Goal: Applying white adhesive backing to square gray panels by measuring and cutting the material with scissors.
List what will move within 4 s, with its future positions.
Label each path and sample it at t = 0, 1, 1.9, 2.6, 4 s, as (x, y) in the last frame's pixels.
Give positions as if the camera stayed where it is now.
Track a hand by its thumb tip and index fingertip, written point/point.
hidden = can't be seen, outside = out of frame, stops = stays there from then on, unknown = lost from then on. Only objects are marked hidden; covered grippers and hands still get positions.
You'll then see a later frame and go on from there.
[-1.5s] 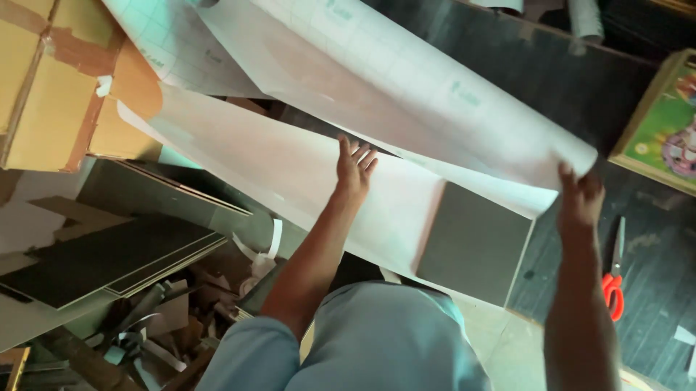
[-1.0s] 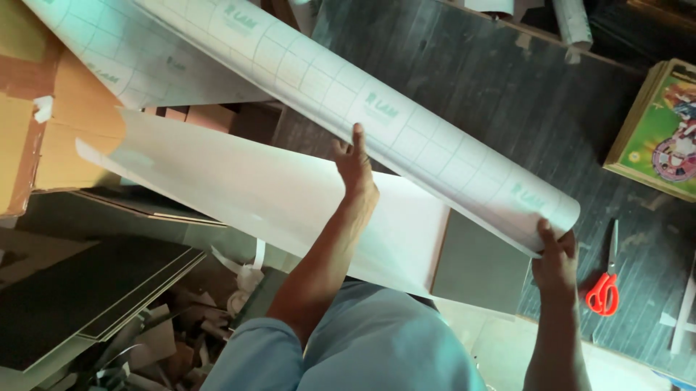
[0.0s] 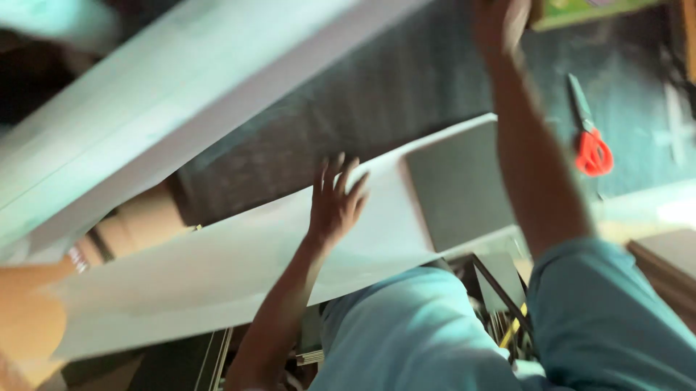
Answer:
roll of white adhesive backing: (185, 92) (140, 77) stops
long white backing strip: (277, 255) (505, 227) (475, 205) (433, 206) (427, 172)
gray panel with printed front: (462, 187) (426, 222) (375, 201) (369, 217) (290, 187)
left hand: (366, 191)/(362, 172) (435, 244)/(434, 210) (328, 217)/(302, 194) (264, 227)/(249, 203) (243, 235)/(236, 216)
right hand: (481, 3)/outside (456, 251)/(492, 229) (416, 222)/(426, 191) (390, 236)/(405, 215) (327, 216)/(329, 180)

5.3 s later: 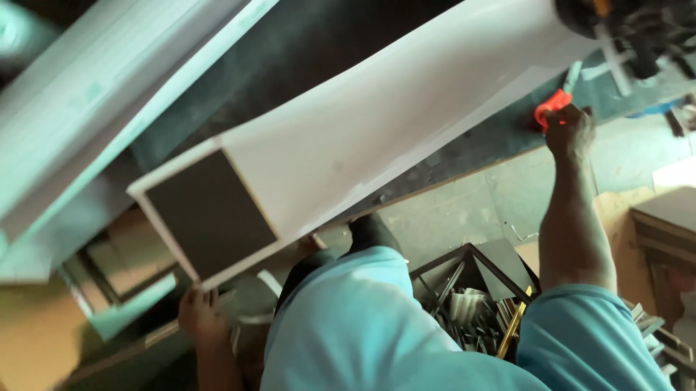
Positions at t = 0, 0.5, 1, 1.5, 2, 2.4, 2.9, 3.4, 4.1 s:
long white backing strip: (375, 130) (379, 105) (370, 106) (364, 110) (373, 106) (371, 103) (368, 105) (381, 95) (422, 130)
gray panel with printed front: (212, 214) (247, 173) (220, 181) (221, 185) (229, 179) (222, 182) (218, 179) (208, 184) (187, 215)
orange-handled scissors: (560, 98) (536, 175) (315, 287) (281, 275) (283, 279) (252, 269) (204, 254) (168, 203) (492, 152)
left hand: (200, 283)/(204, 281) (226, 243)/(235, 239) (249, 226)/(255, 220) (246, 227)/(254, 225) (262, 219)/(264, 216) (256, 221)/(257, 217) (247, 218)/(251, 213) (237, 227)/(241, 220) (226, 267)/(207, 256)
right hand: (552, 118)/(561, 117) (568, 155)/(559, 151) (353, 289)/(346, 279) (322, 270)/(313, 265) (324, 268)/(320, 269) (302, 251)/(298, 252) (279, 210)/(275, 214) (248, 163)/(243, 168) (484, 155)/(498, 148)

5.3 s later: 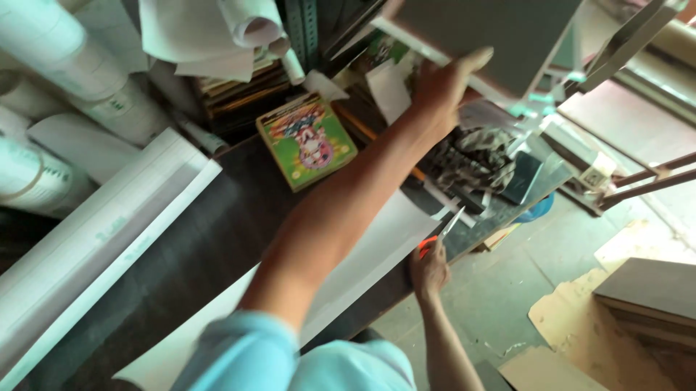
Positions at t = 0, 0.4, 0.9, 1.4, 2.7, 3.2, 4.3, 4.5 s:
long white backing strip: (343, 277) (343, 277) (343, 277) (343, 277) (343, 277) (343, 277) (284, 247) (284, 246)
gray panel with printed front: (484, 33) (534, 49) hidden hidden hidden hidden hidden hidden
gray panel with printed front: (308, 141) (308, 141) (308, 141) (281, 146) (258, 145) (253, 274) (199, 336) (186, 346)
orange-handled scissors: (437, 237) (437, 231) (387, 260) stops
left hand: (483, 57)/(476, 51) (506, 59)/(486, 76) (258, 194)/(245, 190) (258, 190)/(252, 191) (222, 201)/(215, 189) (154, 307)/(156, 303) outside outside
right hand: (417, 246)/(428, 245) (417, 244)/(427, 245) (320, 155)/(327, 146) (298, 164)/(317, 153) (294, 168)/(298, 165) (248, 264)/(245, 234) (216, 333)/(200, 317) (217, 334)/(198, 317)

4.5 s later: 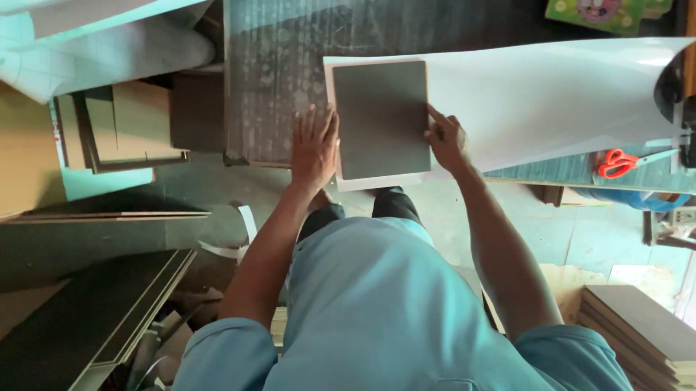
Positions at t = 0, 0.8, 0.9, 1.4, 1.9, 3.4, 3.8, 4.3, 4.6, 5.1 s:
long white backing strip: (500, 106) (474, 131) (471, 130) (460, 129) (485, 93) (491, 109) (479, 107) (478, 106) (480, 117) (481, 113)
gray panel with printed front: (382, 119) (357, 120) (352, 123) (355, 125) (360, 93) (354, 101) (344, 102) (343, 101) (348, 108) (344, 114)
orange-handled scissors: (631, 163) (645, 189) (637, 196) (615, 204) (463, 248) (423, 205) (416, 203) (414, 180) (418, 162) (418, 132)
left hand: (339, 140)/(336, 113) (303, 182)/(305, 178) (310, 181)/(313, 176) (319, 178)/(319, 177) (373, 154)/(371, 153) (368, 157)/(366, 160) (368, 153)/(361, 151) (368, 155)/(360, 150) (369, 159)/(360, 152) (364, 165)/(355, 159)
right hand: (428, 134)/(430, 105) (617, 193)/(625, 200) (605, 196)/(613, 207) (585, 215)/(579, 218) (457, 256)/(448, 248) (416, 225)/(408, 225) (406, 224)/(400, 225) (407, 197)/(397, 198) (410, 179)/(400, 183) (407, 148)/(400, 152)

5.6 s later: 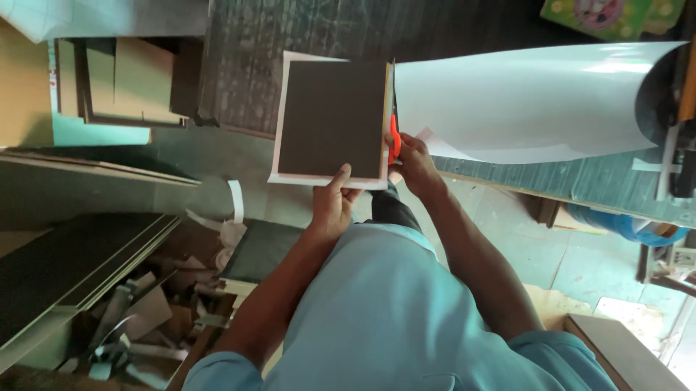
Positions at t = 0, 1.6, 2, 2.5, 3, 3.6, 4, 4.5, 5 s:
long white backing strip: (522, 103) (522, 103) (522, 103) (522, 103) (522, 103) (522, 103) (522, 103) (487, 84) (455, 87)
gray panel with printed front: (334, 119) outside outside outside outside outside hidden hidden hidden
gray panel with printed front: (598, 13) (598, 13) (598, 13) (598, 13) outside outside (565, 7) (416, 100) (385, 108)
orange-handled scissors: (394, 122) (568, 173) stops
left hand: (347, 168)/(341, 160) outside outside (621, 57)/(602, 59) outside outside (461, 26)/(449, 23) (368, 146)/(356, 107) (337, 134)/(325, 98)
right hand: (391, 131)/(382, 141) outside outside outside (693, 23)/outside outside outside (441, 137)/(431, 124) (409, 156)/(416, 122)

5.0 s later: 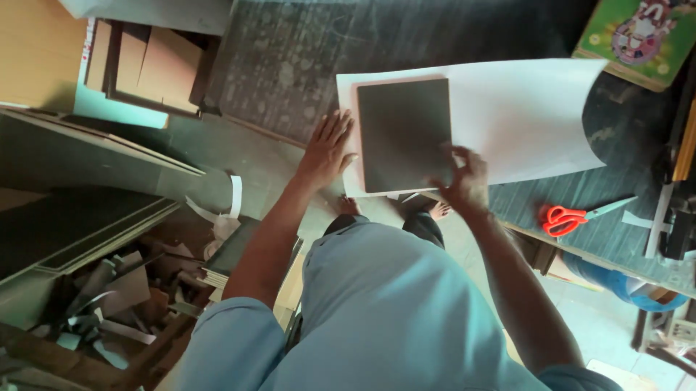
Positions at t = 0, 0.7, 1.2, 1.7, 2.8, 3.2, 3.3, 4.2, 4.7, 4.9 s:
long white backing strip: (473, 125) (478, 125) (478, 125) (478, 125) (456, 105) (450, 100) (450, 101) (447, 106) (450, 100) (449, 96)
gray panel with printed front: (405, 136) (398, 132) (400, 132) (404, 130) (387, 106) (378, 105) (378, 107) (375, 108) (379, 103) (377, 101)
orange-handled scissors: (579, 217) (579, 217) (579, 217) (579, 217) (579, 217) (579, 217) (579, 217) (565, 201) (572, 203) (567, 195)
left hand: (357, 154)/(352, 119) (354, 158)/(357, 117) (352, 158)/(355, 118) (347, 156)/(349, 125) (338, 157)/(339, 160) (333, 159)/(338, 164) (334, 159)/(338, 164) (330, 162)/(335, 169) (331, 159)/(338, 161) (347, 156)/(354, 157)
right hand: (424, 182)/(436, 152) (435, 175)/(450, 136) (433, 175)/(448, 135) (434, 174)/(444, 131) (417, 166)/(430, 124) (411, 163)/(422, 122) (411, 165)/(421, 124) (542, 195)/(561, 202) (545, 200)/(566, 202) (548, 212)/(569, 207)

